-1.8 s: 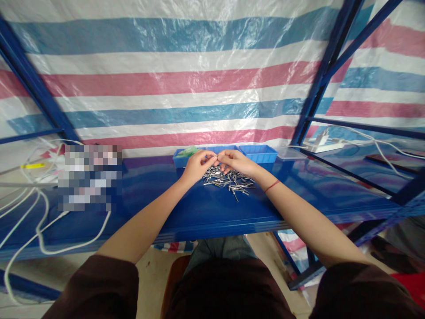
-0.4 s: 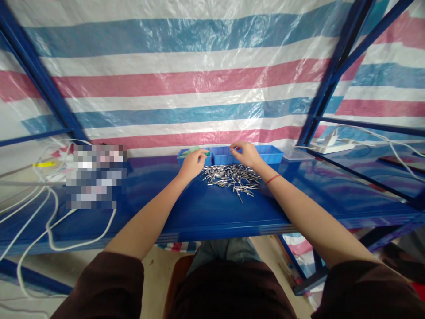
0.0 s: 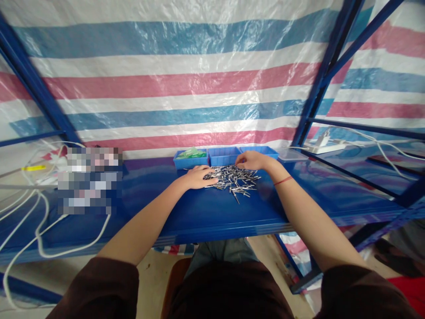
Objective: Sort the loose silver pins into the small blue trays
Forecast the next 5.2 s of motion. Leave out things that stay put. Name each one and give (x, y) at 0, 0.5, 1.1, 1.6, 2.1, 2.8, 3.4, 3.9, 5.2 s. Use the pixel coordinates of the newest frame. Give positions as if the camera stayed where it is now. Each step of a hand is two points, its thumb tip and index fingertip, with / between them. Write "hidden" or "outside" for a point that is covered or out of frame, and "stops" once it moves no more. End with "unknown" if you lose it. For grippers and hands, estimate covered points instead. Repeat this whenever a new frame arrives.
left hand: (216, 181)/(215, 172) (217, 180)/(220, 178) (208, 174)/(216, 171) (217, 179)/(218, 169) (221, 186)/(226, 177) (206, 178)/(212, 180) (191, 183)/(190, 173) (191, 193)/(192, 172) (220, 168)/(219, 156)
right hand: (239, 168)/(235, 167) (242, 175)/(237, 171) (239, 168)/(234, 164) (247, 167)/(243, 167) (230, 195)/(220, 173) (235, 175)/(229, 177) (248, 167)/(246, 160) (257, 204)/(250, 170) (222, 164)/(219, 167)

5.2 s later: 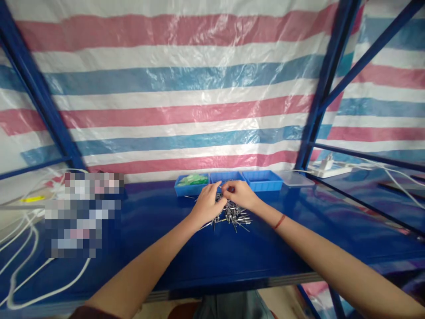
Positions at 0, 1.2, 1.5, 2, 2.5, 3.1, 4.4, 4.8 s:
silver pin: (222, 188) (222, 186) (222, 185) (254, 172) hidden hidden hidden hidden
silver pin: hidden hidden hidden hidden hidden (225, 188) (246, 177) hidden
left hand: (223, 197)/(223, 183) (222, 190)/(224, 189) (220, 189)/(219, 186) (223, 193)/(224, 190) (224, 196)/(227, 197) (222, 188)/(222, 186) (222, 190)/(225, 189) (224, 193)/(226, 195)
right hand: (226, 193)/(222, 196) (224, 188)/(222, 186) (226, 187)/(221, 187) (254, 176)/(252, 173) (241, 204)/(239, 205) (227, 190)/(228, 189) (248, 181)/(247, 181) (240, 198)/(238, 201)

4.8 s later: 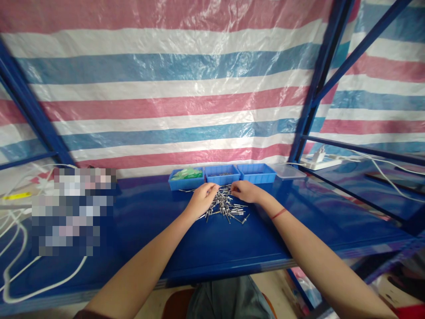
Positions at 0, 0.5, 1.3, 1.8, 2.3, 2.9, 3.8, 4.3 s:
silver pin: hidden (230, 188) (219, 181) (219, 182) (220, 180) (236, 170) hidden hidden
left hand: (217, 187)/(220, 189) (216, 189)/(220, 189) (217, 188)/(215, 181) (216, 183)/(217, 182) (215, 183)/(216, 182) (218, 196)/(220, 196) (218, 187)/(219, 186) (215, 183)/(216, 182)
right hand: (233, 192)/(232, 195) (234, 193)/(231, 194) (223, 185)/(222, 187) (219, 187)/(216, 188) (220, 181)/(221, 180) (240, 179)/(238, 178) (220, 190)/(219, 190) (221, 184)/(221, 184)

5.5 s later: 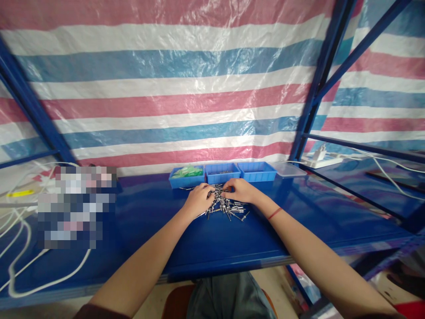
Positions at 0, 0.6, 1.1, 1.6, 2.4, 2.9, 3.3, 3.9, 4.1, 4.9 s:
silver pin: hidden hidden hidden hidden hidden (217, 183) (217, 181) (217, 181) (226, 168) hidden
left hand: (213, 194)/(216, 191) (216, 187)/(218, 183) (216, 182)/(218, 182) (215, 181)/(216, 178) (217, 195)/(222, 197) (216, 185)/(218, 186) (217, 184)/(218, 184) (217, 183)/(215, 182) (216, 184)/(216, 175) (216, 197)/(217, 200)
right hand: (222, 194)/(223, 193) (218, 188)/(220, 189) (218, 187)/(216, 183) (219, 182)/(221, 182) (248, 165)/(252, 159) (225, 181)/(221, 180) (217, 182)/(216, 182) (220, 181)/(219, 182) (230, 172)/(231, 178) (235, 172)/(235, 176)

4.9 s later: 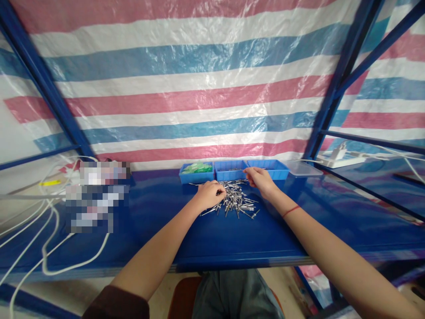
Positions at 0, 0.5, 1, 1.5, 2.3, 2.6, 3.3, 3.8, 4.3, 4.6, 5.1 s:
silver pin: hidden (226, 184) (227, 182) (233, 174) hidden hidden hidden hidden hidden hidden hidden
silver pin: hidden hidden hidden hidden hidden (229, 188) (227, 180) (225, 179) (230, 171) (263, 166) (245, 167)
left hand: (225, 193)/(225, 196) (224, 182)/(226, 184) (226, 179)/(227, 180) (224, 180)/(225, 181) (222, 190)/(228, 189) (226, 192)/(229, 190) (226, 184)/(229, 186) (229, 183)/(231, 184) (227, 181)/(225, 175) (218, 187)/(220, 188) (221, 187)/(221, 189)
right hand: (245, 169)/(245, 173) (229, 186)/(227, 188) (227, 186)/(225, 187) (234, 173)/(236, 180) (231, 192)/(228, 192) (231, 192)/(229, 193) (226, 182)/(227, 178) (226, 179)/(226, 178) (237, 171)/(238, 176) (265, 160)/(263, 164) (243, 170)/(242, 176)

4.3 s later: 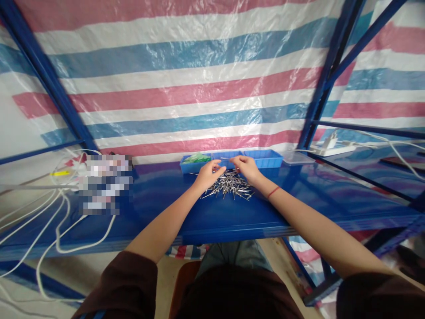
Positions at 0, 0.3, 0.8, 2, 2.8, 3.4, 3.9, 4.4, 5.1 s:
silver pin: (226, 159) (258, 155) (240, 155) (249, 150) hidden hidden hidden hidden hidden
silver pin: hidden hidden hidden hidden hidden (226, 168) (232, 156) hidden hidden
left hand: (224, 168)/(222, 164) (216, 175)/(218, 176) (218, 175)/(218, 177) (226, 175)/(224, 169) (222, 172)/(223, 174) (227, 172)/(228, 171) (225, 172)/(223, 166) (224, 181)/(226, 181) (224, 171)/(225, 172)
right hand: (232, 159)/(234, 164) (259, 148)/(257, 153) (238, 158)/(238, 163) (248, 150)/(248, 156) (232, 168)/(229, 167) (226, 167)/(226, 169) (239, 157)/(238, 161) (257, 148)/(257, 151) (225, 171)/(224, 171)

